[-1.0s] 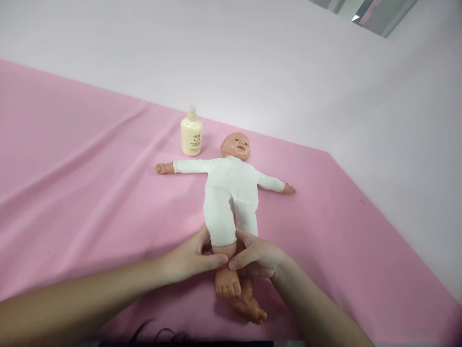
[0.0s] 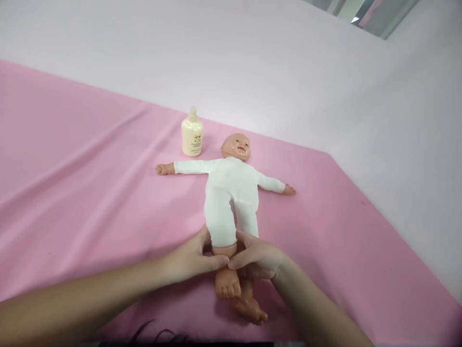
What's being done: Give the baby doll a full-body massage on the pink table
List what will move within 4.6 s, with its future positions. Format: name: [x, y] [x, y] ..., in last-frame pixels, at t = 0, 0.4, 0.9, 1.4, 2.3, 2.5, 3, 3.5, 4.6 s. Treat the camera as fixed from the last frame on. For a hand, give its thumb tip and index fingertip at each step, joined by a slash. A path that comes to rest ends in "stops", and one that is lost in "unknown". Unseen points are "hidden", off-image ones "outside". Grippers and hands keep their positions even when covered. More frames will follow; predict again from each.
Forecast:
left hand: [229, 257]/[234, 228] [225, 241]/[233, 228] [222, 239]/[233, 228] [219, 250]/[236, 232] [222, 247]/[236, 232] [220, 255]/[237, 230] [221, 253]/[236, 235] [218, 257]/[229, 250] [220, 251]/[232, 236]
right hand: [230, 270]/[209, 232] [228, 255]/[210, 231] [229, 244]/[212, 230] [233, 250]/[217, 234] [234, 249]/[218, 236] [234, 249]/[218, 235] [235, 248]/[214, 233] [235, 250]/[216, 235] [234, 234]/[212, 227]

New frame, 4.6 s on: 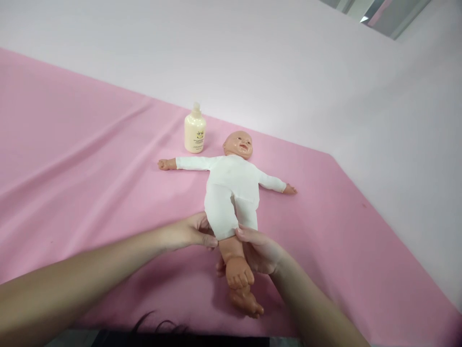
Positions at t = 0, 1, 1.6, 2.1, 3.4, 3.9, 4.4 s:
left hand: [221, 246]/[232, 231] [223, 242]/[229, 234] [217, 252]/[232, 229] [218, 245]/[226, 234] [207, 240]/[226, 230] [221, 203]/[222, 203] [219, 240]/[231, 232]
right hand: [235, 229]/[213, 223] [238, 222]/[214, 231] [236, 222]/[217, 231] [233, 229]/[214, 221] [226, 252]/[212, 222] [237, 224]/[242, 195] [243, 213]/[246, 197]

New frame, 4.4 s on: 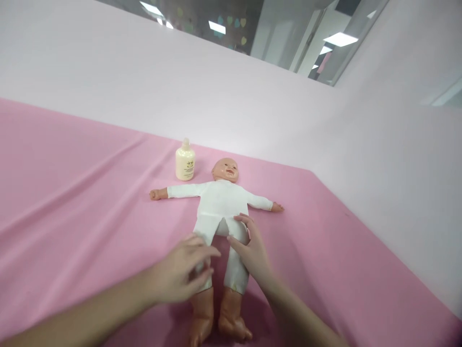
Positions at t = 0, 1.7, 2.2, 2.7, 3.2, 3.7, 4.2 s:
left hand: [209, 267]/[220, 256] [211, 287]/[227, 246] [220, 306]/[229, 245] [219, 307]/[233, 254] [212, 277]/[228, 247] [215, 277]/[224, 246] [212, 276]/[224, 247]
right hand: [232, 236]/[234, 219] [229, 266]/[212, 266] unknown

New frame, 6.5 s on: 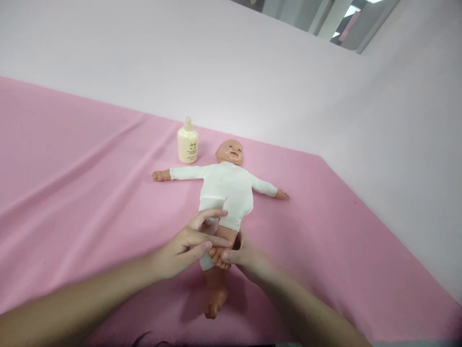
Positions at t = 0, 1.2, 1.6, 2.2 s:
left hand: [211, 243]/[231, 245] [218, 258]/[226, 221] [219, 266]/[227, 220] [217, 265]/[236, 248]
right hand: [219, 254]/[212, 252] [234, 220]/[217, 232] [215, 247]/[216, 253] [262, 199]/[234, 204]

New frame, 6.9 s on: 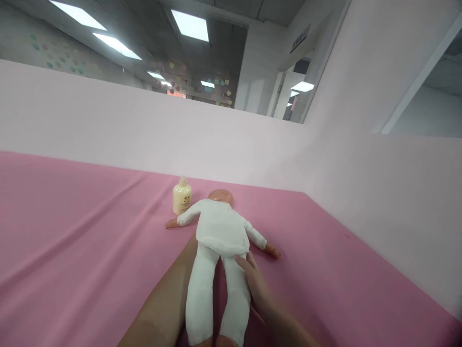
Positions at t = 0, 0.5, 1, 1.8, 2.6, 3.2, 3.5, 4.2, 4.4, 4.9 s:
right hand: [237, 253]/[238, 238] [244, 245]/[251, 231] [237, 252]/[246, 232] [235, 262]/[231, 241] stops

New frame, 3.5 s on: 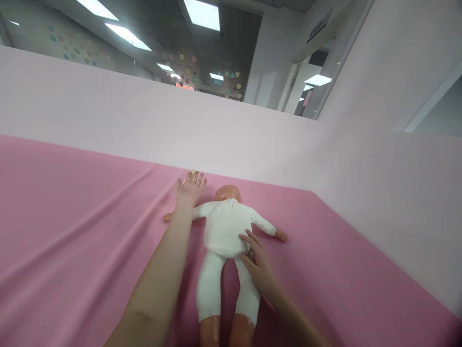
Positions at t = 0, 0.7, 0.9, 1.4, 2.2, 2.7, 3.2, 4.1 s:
left hand: [179, 177]/[188, 167] [180, 176]/[189, 166] [181, 177]/[190, 168] [182, 179]/[190, 170] [185, 180]/[190, 171] stops

